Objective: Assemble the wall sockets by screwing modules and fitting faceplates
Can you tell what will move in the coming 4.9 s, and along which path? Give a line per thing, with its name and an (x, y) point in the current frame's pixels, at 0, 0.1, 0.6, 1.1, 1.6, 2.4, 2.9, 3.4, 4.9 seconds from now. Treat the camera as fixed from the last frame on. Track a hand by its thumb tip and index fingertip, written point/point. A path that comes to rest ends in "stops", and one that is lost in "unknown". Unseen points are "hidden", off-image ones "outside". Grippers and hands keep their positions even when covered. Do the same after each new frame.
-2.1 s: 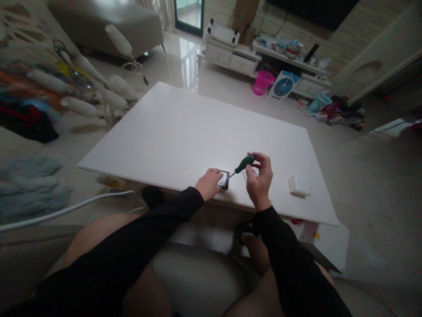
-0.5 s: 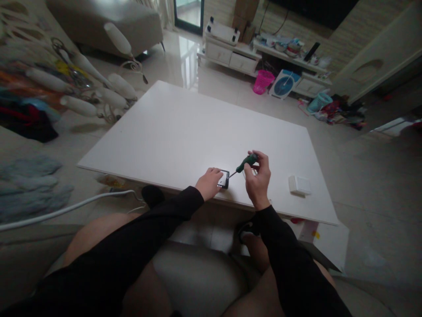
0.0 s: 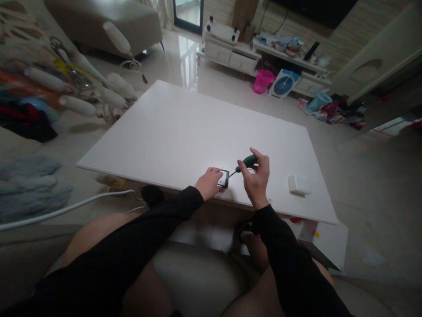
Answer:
green-handled screwdriver: (243, 164) (243, 164) (243, 164) (263, 166) (274, 164) (276, 164) (276, 164) (275, 164) (249, 167)
small dark screw: hidden hidden hidden hidden hidden hidden hidden (210, 163) (202, 170)
left hand: (218, 186)/(224, 179) (219, 186)/(223, 179) (218, 186)/(223, 180) (224, 181)/(226, 179) (226, 178)/(225, 177) (227, 176)/(224, 175) (227, 175)/(225, 174) (204, 163)/(205, 160) (224, 195)/(227, 177)
right hand: (242, 162)/(249, 149) (244, 162)/(254, 147) (244, 162)/(256, 147) (267, 162)/(279, 151) (277, 159)/(291, 149) (280, 159)/(294, 149) (279, 159)/(293, 148) (278, 160)/(292, 148) (248, 167)/(257, 157)

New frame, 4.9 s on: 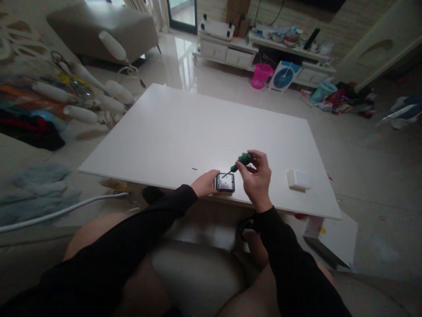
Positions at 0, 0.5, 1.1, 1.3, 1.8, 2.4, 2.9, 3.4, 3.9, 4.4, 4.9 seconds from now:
green-handled screwdriver: (238, 164) (228, 168) stops
right hand: (238, 163)/(246, 153) (226, 169)/(232, 159) (231, 169)/(229, 156) (227, 167)/(229, 158) (227, 166)/(231, 160) (229, 166)/(229, 156) (228, 165)/(231, 159) (228, 165)/(233, 158) (230, 164)/(234, 158) stops

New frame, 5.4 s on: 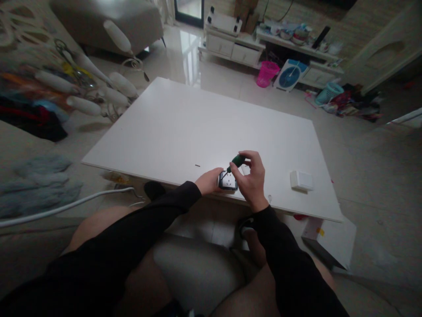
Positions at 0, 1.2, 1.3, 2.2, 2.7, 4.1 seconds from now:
right hand: (234, 164)/(238, 156) (239, 163)/(240, 154) (236, 163)/(239, 155) (235, 163)/(238, 154) (233, 162)/(239, 155) (230, 162)/(248, 151)

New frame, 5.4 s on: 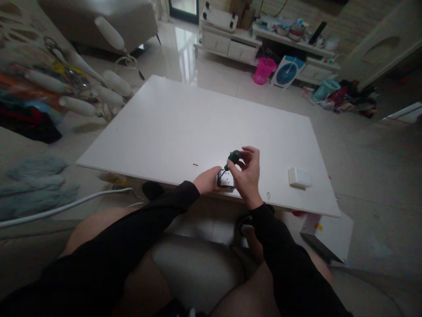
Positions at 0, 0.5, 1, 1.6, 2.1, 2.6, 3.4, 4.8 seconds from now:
green-handled screwdriver: (230, 162) (231, 161) (243, 158) (248, 158) (249, 159) (243, 162) (238, 163) (238, 162)
left hand: (224, 190)/(225, 174) (221, 190)/(224, 169) (221, 181)/(222, 178) (217, 175)/(220, 177) stops
right hand: (229, 162)/(242, 149) (231, 163)/(241, 148) (242, 156)/(258, 146) (246, 157)/(262, 147) (248, 156)/(264, 148) (239, 160)/(251, 151) (235, 162)/(244, 153) (234, 162)/(242, 152)

